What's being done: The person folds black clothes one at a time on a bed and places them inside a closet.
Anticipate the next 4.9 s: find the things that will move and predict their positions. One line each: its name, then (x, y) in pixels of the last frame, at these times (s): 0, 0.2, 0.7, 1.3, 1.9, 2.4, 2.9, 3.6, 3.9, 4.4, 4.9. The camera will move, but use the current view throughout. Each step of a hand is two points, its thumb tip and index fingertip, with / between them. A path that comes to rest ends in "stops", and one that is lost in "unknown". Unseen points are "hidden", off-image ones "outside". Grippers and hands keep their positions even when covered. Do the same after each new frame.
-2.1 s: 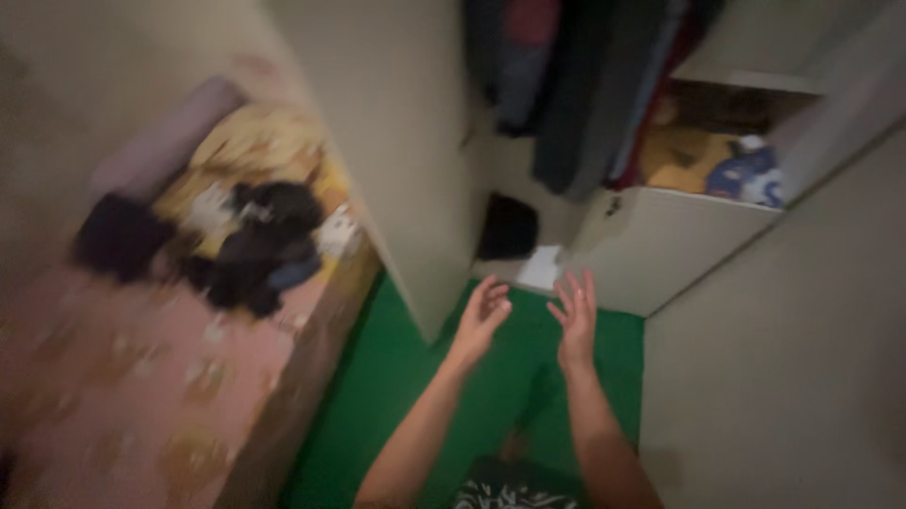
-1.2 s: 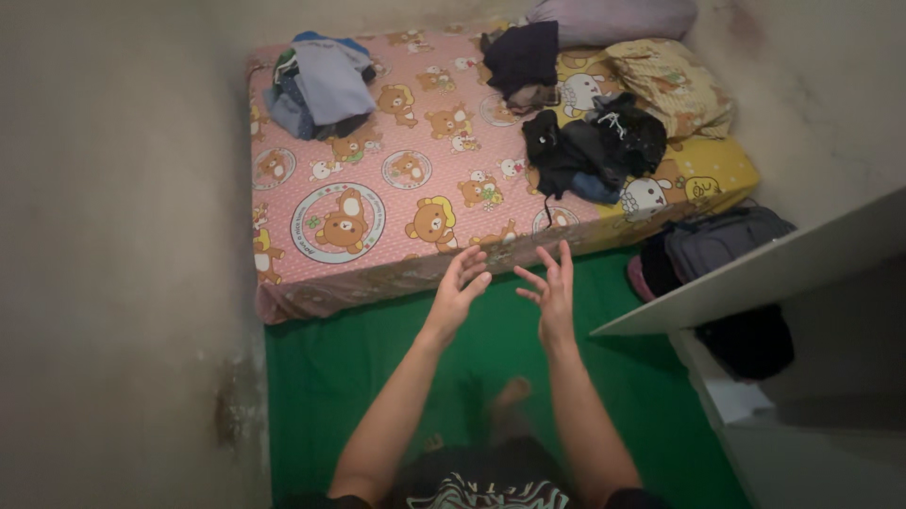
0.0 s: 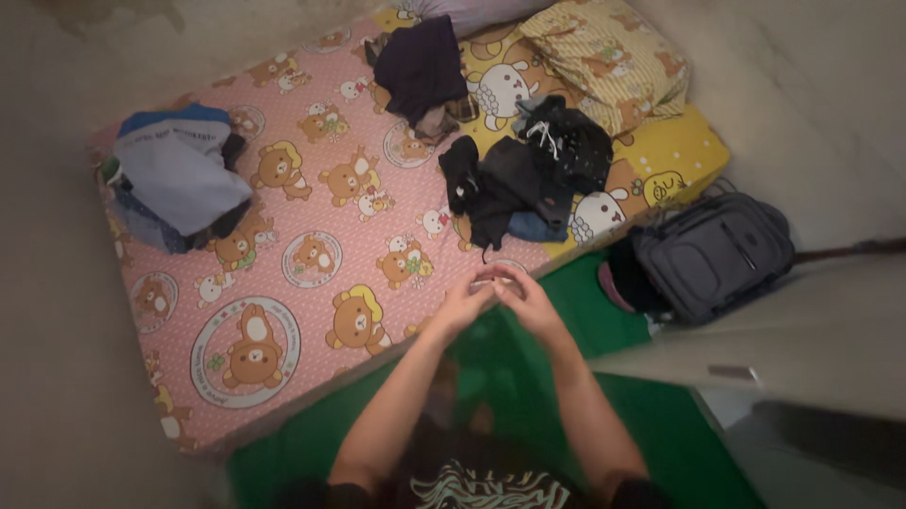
black trousers: (522, 180) (522, 180) (522, 180) (528, 183) (540, 149) (431, 159) (297, 189) (325, 210) (328, 201) (395, 255) (407, 216)
left hand: (495, 287)/(499, 270) (487, 251)/(491, 237) (491, 188)/(490, 184) (507, 158)/(503, 159) (504, 145)/(507, 154) (376, 135)/(409, 133) (309, 177)/(282, 171) (251, 174)/(257, 161) (374, 206)/(368, 174) (365, 258)/(357, 217) (297, 245)/(281, 222)
right hand: (498, 287)/(494, 268) (490, 250)/(489, 233) (507, 190)/(504, 193) (507, 212)/(531, 181) (563, 118)/(562, 121) (487, 123)/(480, 132) (355, 191)/(339, 201) (379, 176)/(374, 174) (409, 179)/(404, 141) (437, 165)/(432, 158) (489, 119)/(485, 112)

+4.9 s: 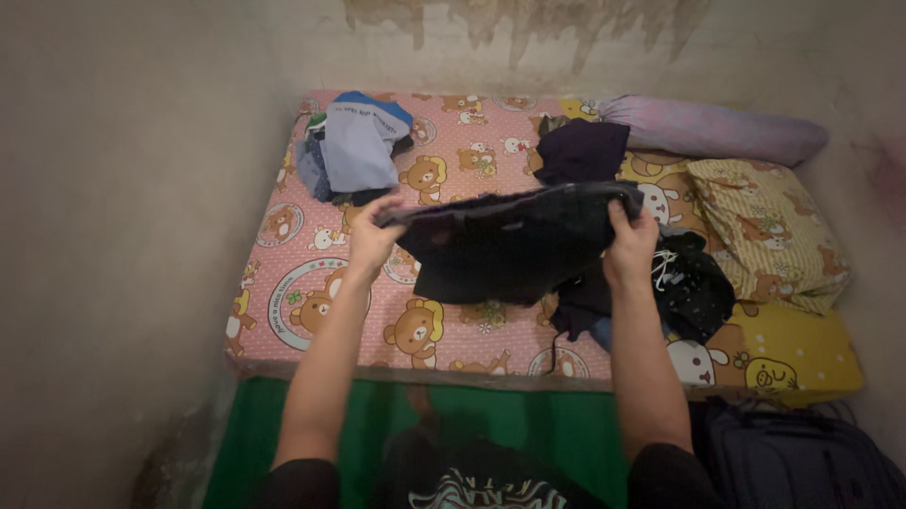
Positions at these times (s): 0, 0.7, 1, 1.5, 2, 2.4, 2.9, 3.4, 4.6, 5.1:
black trousers: (503, 247) (486, 229) (473, 226) (480, 95) outside (473, 146) (467, 260) (467, 282) (475, 262) (461, 280)
left hand: (406, 224)/(405, 202) (384, 161)/(393, 163) (389, 146)/(390, 152) (395, 9)/(399, 5) outside (382, 136)/(395, 141) (399, 325)/(390, 319) (399, 358)/(392, 353) (430, 293)/(426, 294) (417, 301)/(418, 300)
right hand: (614, 204)/(614, 197) (603, 199)/(593, 199) (573, 189)/(571, 200) (574, 44)/(576, 39) outside (568, 154)/(552, 159) (504, 341)/(507, 340) (496, 372)/(505, 371) (499, 301)/(501, 306) (497, 322)/(500, 320)

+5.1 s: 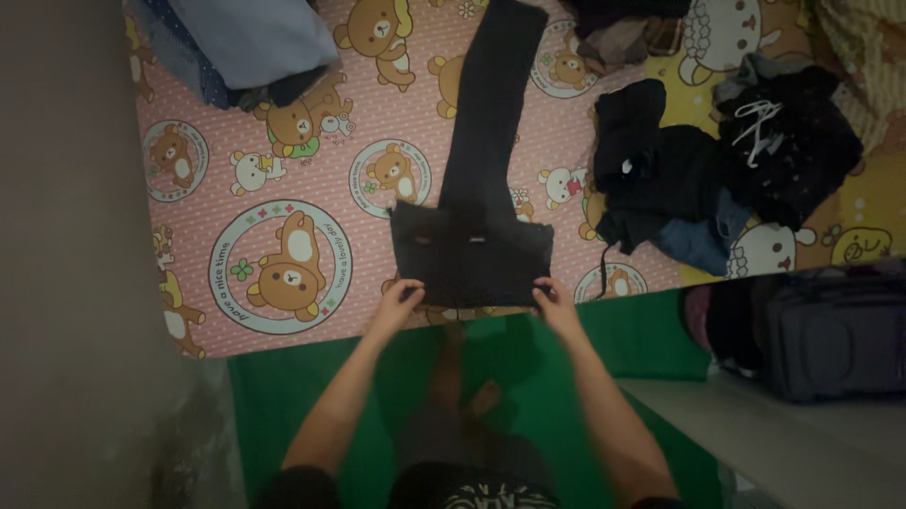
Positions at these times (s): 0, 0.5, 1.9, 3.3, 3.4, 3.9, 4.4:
black trousers: (474, 233) (492, 159) (495, 252) (501, 196) (527, 185) (535, 194) (531, 236)
left hand: (421, 288)/(421, 281) (434, 142)/(423, 129) (407, 253)/(412, 229) (491, 295)/(492, 299) (503, 297)/(506, 300) (498, 195)/(477, 183) (498, 226)/(494, 229)
right hand: (534, 286)/(536, 278) (572, 170)/(582, 159) (586, 285)/(576, 273) (540, 201)/(553, 191) (569, 181)/(585, 171) (573, 197)/(583, 193) (570, 235)/(583, 225)

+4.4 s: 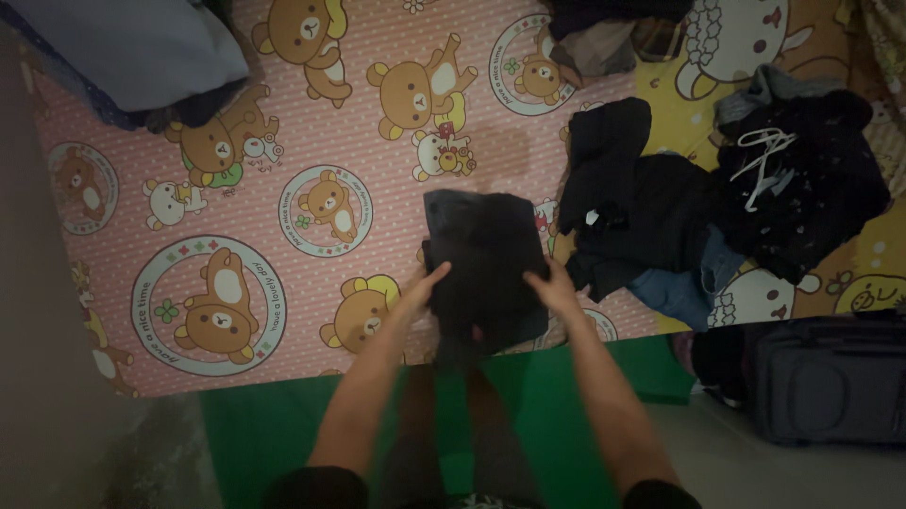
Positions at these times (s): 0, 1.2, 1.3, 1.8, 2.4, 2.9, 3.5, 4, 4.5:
black trousers: (484, 271) (403, 353) (376, 402) outside outside outside outside outside outside
left hand: (445, 263)/(447, 261) (266, 380)/(308, 340) (241, 425)/(291, 381) outside outside outside outside outside outside
right hand: (525, 273)/(543, 258) (521, 295)/(479, 275) (489, 357)/(450, 327) outside outside outside outside outside outside

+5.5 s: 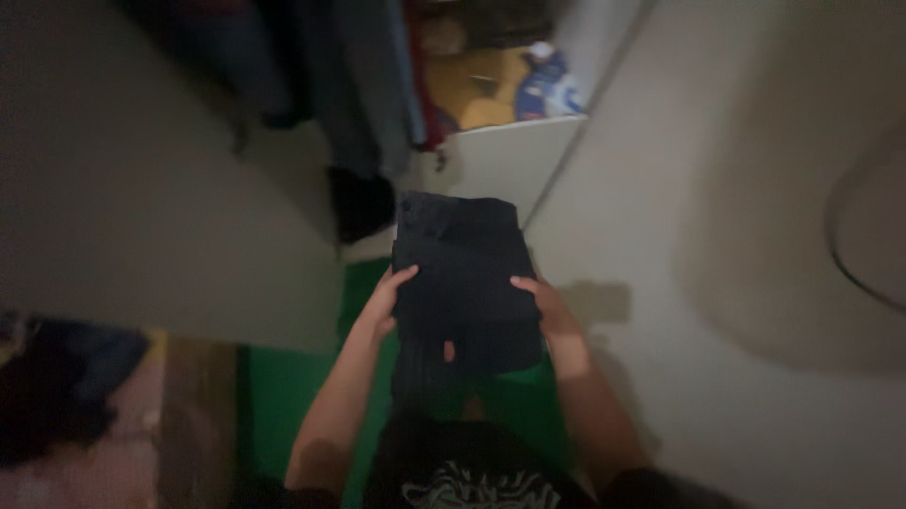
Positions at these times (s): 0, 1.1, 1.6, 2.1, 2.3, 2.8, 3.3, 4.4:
black trousers: (462, 290) (397, 215) (395, 212) (398, 217) (393, 201) (396, 205) (378, 180) (348, 178)
left hand: (415, 270)/(416, 259) (349, 177)/(344, 186) (353, 168)/(343, 174) (357, 174)/(341, 180) (356, 169)/(337, 177) (361, 185)/(343, 185) (348, 159)/(331, 153) (361, 181)/(362, 184)
right hand: (515, 281)/(504, 272) (417, 180)/(421, 186) (418, 183)/(422, 184) (427, 192)/(428, 198) (417, 172)/(422, 178) (415, 178)/(417, 174) (397, 163)/(400, 156) (388, 173)/(398, 177)

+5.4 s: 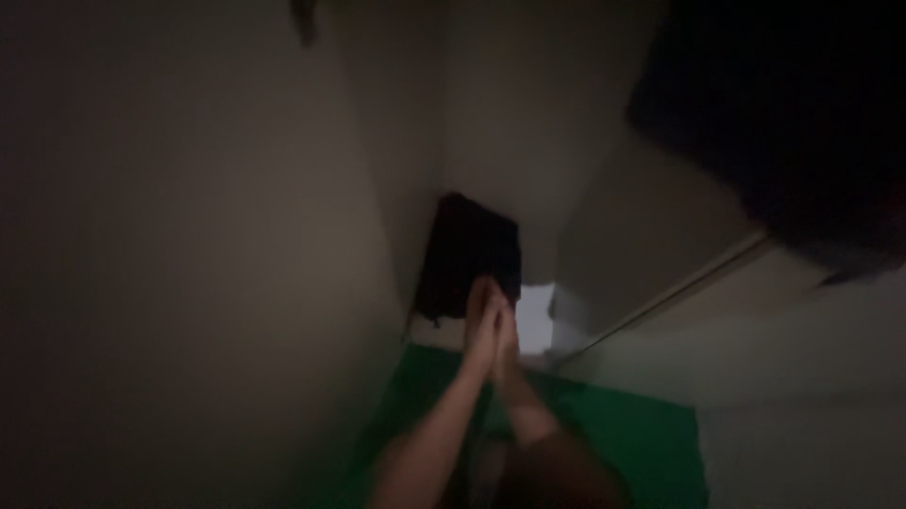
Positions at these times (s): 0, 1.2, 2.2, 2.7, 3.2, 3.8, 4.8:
left hand: (492, 303)/(482, 286) (557, 478)/(554, 396) unknown
right hand: (498, 306)/(490, 291) (592, 475)/(569, 402) unknown

